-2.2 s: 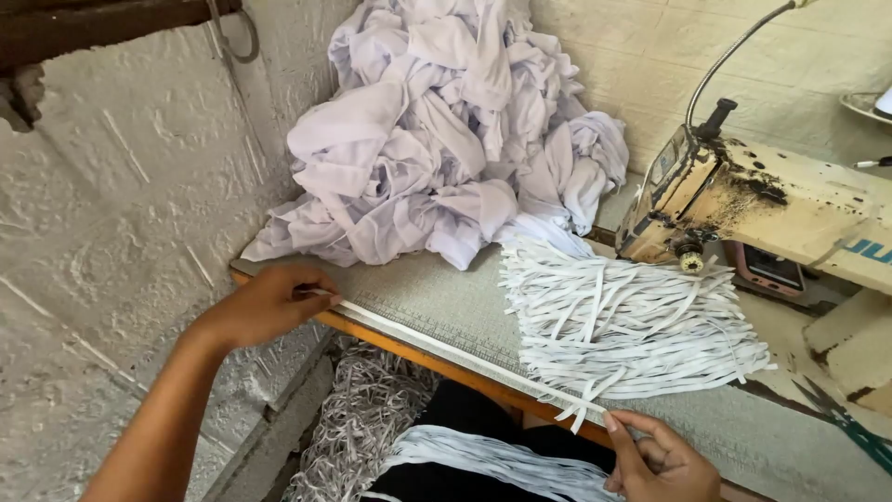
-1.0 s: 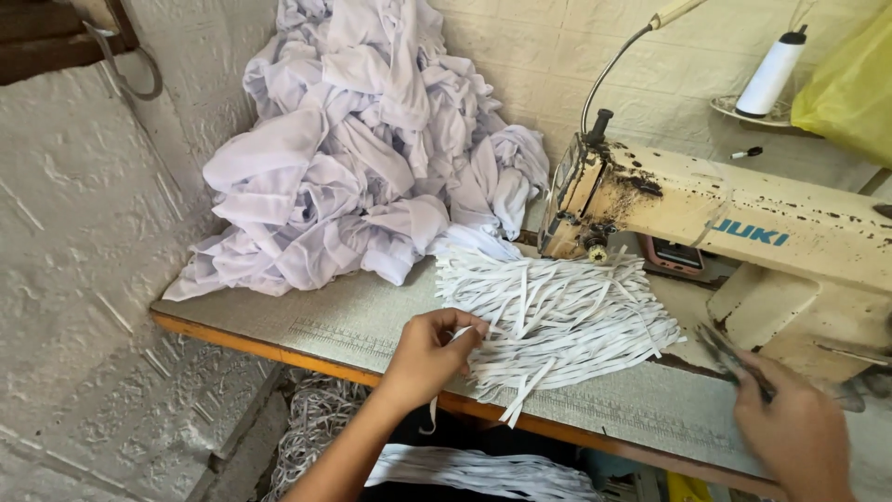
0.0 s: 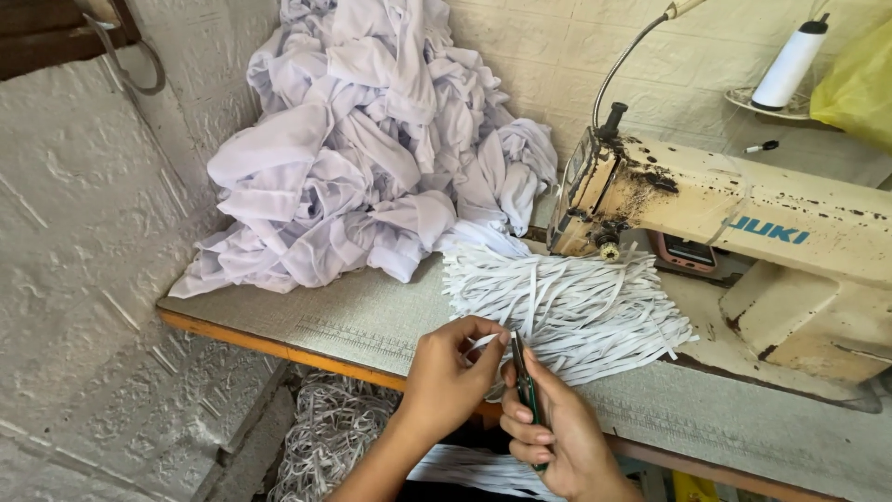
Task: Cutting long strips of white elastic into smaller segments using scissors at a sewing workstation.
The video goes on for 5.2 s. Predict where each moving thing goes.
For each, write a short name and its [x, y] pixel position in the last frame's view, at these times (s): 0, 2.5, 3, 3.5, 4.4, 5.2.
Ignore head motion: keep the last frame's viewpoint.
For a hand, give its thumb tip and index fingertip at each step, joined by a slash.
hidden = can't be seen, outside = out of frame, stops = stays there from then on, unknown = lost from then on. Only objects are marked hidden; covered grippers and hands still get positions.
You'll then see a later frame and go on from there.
green thread snips: [527, 390] [755, 432] stops
bundle of long white elastic strips: [474, 470] [454, 463] [457, 467] [514, 474] [481, 474] [481, 474]
single white elastic strip: hidden hidden hidden hidden [452, 466] [489, 455]
right hand: [529, 349]/[507, 380] [519, 496]/[518, 482] [530, 492]/[523, 481] [562, 491]/[541, 488] outside [698, 501]/[692, 486]

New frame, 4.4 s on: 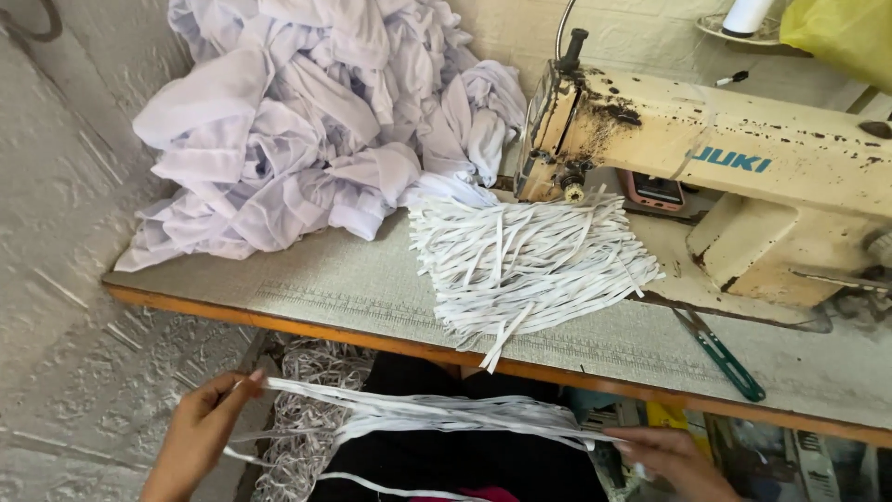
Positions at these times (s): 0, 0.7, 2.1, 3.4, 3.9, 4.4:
bundle of long white elastic strips: [460, 417] [460, 417] [460, 417] [460, 417] [491, 416] [488, 406]
single white elastic strip: [432, 411] [469, 399] hidden [444, 485] [460, 487] [460, 487]
left hand: [257, 381]/[268, 403] [286, 382]/[309, 388] [367, 429]/[372, 412] [286, 464]/[283, 472] [468, 430]/[460, 416] [450, 409]/[450, 403]
right hand: [625, 446]/[606, 433] [669, 427]/[664, 414] [618, 473]/[606, 441] [619, 487]/[609, 472] [559, 426]/[551, 413] [577, 432]/[570, 405]

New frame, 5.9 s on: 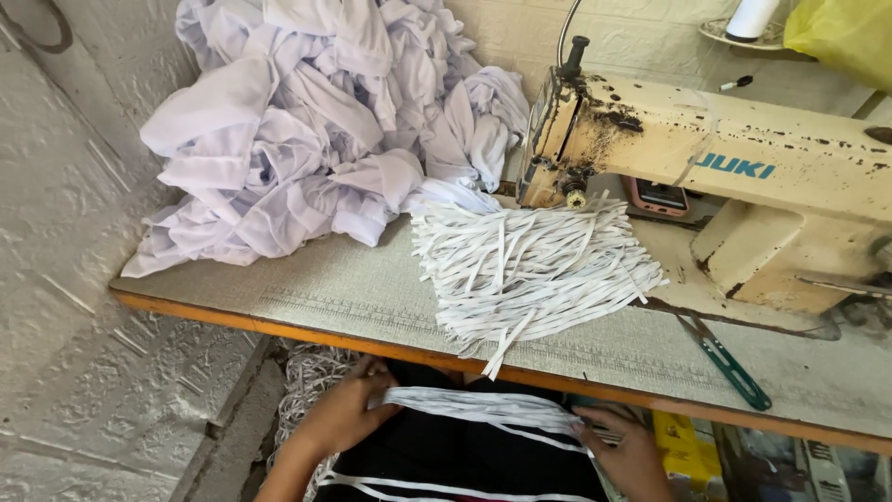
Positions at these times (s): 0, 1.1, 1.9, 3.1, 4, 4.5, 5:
single white elastic strip: hidden [601, 447] [464, 409] [444, 488] hidden hidden hidden
single white elastic strip: hidden hidden hidden hidden [533, 438] [469, 489] hidden
left hand: [401, 410]/[399, 393] [437, 403]/[432, 432] [283, 378]/[326, 390] [260, 491]/[258, 465] [497, 417]/[491, 402] [304, 464]/[269, 497] [435, 431]/[426, 378]
right hand: [574, 429]/[572, 408] outside/[765, 472] [618, 435]/[606, 427] outside [604, 451]/[595, 448] [643, 500]/[629, 493] [610, 479]/[602, 466]

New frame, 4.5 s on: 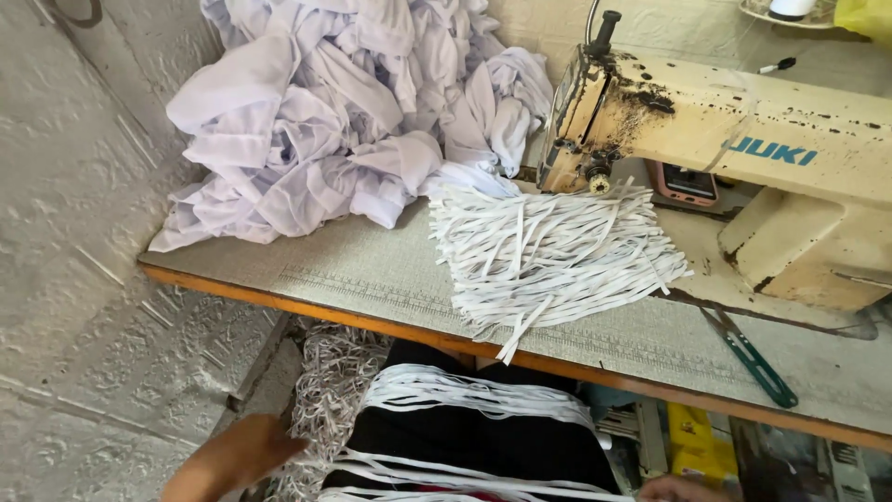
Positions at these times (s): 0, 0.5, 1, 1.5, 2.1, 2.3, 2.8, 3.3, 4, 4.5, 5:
bundle of long white elastic strips: [477, 395] [481, 401] [506, 393] [490, 392] [504, 395] [495, 398] [485, 399] [497, 393] [509, 393] [505, 389] [512, 387]
left hand: [314, 440]/[280, 469] [442, 415]/[435, 363] [439, 374]/[418, 395] [408, 383]/[412, 361] [491, 433]/[488, 371] [478, 412]/[480, 382] [456, 406]/[455, 410] [412, 361]/[398, 389] [508, 412]/[492, 375] [456, 393]/[444, 382] [505, 405]/[496, 380]
right hand: [649, 494]/[636, 487] [617, 471]/[610, 458] [616, 444]/[614, 422] [710, 443]/[704, 448] [736, 474]/[730, 473] [683, 445]/[692, 446] [526, 411]/[525, 408] [641, 404]/[646, 425] [556, 416]/[554, 379] [589, 431]/[584, 414] [570, 429]/[569, 407]

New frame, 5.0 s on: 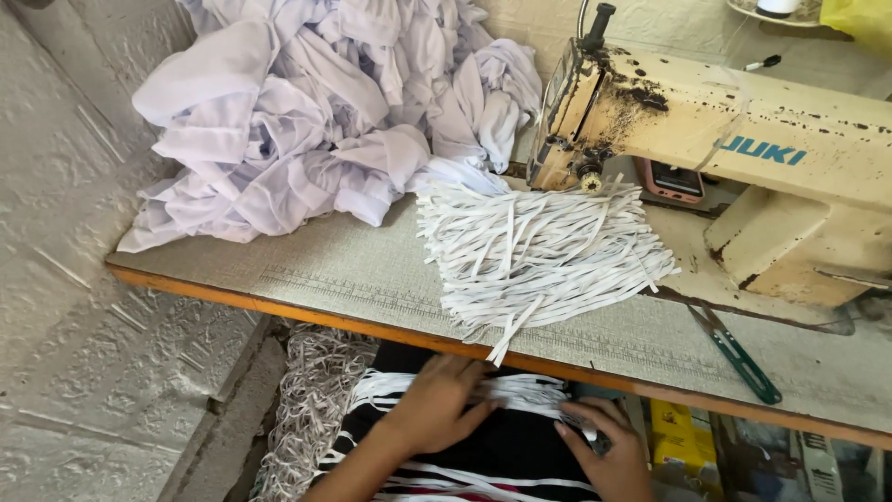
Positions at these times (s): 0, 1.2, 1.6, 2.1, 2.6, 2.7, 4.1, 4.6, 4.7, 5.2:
bundle of long white elastic strips: [509, 392] [451, 389] stops
small bunch of white elastic strips: hidden [556, 392] [569, 417] [509, 453] [413, 328] [390, 308] [503, 393] [523, 417] stops
left hand: [498, 404]/[487, 379] [549, 373]/[552, 347] [564, 425]/[574, 419] [504, 460]/[499, 459] [400, 343]/[420, 344] [375, 327]/[397, 329] [498, 405]/[510, 398] [517, 423]/[520, 442] [516, 424]/[510, 450] [523, 429]/[522, 451]
right hand: [561, 425]/[559, 403] [565, 389]/[569, 379] [575, 420]/[587, 416] [521, 450]/[523, 440] [529, 396]/[526, 373] [529, 396]/[526, 375] [516, 431]/[510, 428] [522, 421]/[520, 420] [522, 423]/[523, 419] [528, 423]/[527, 423]

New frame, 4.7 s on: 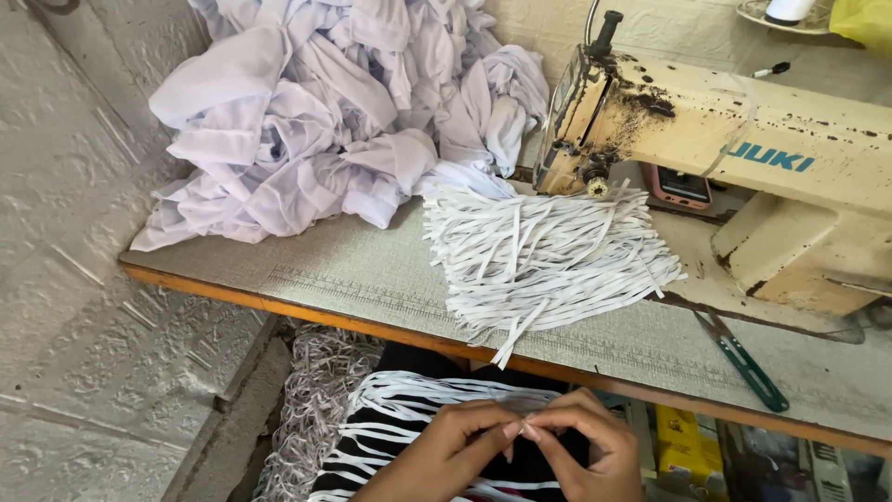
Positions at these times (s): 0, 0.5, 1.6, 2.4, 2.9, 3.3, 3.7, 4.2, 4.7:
small bunch of white elastic strips: [524, 421] [530, 424] [470, 374] [438, 368] [492, 395] [541, 417] [534, 425] [528, 428] [319, 320]
left hand: [519, 427]/[513, 453] [525, 432]/[524, 454] [457, 388]/[473, 386] [428, 381]/[447, 380] [482, 404]/[497, 401] [531, 424]/[542, 430] [528, 430]/[528, 453] [514, 440]/[522, 442] [300, 347]/[317, 332]
right hand: [525, 426]/[525, 423] [531, 426]/[530, 426] [498, 413]/[499, 412] [633, 406]/[640, 403] [560, 415]/[554, 407] [553, 440]/[545, 440] [545, 426]/[540, 431] [546, 437]/[544, 407] [562, 406]/[560, 391]

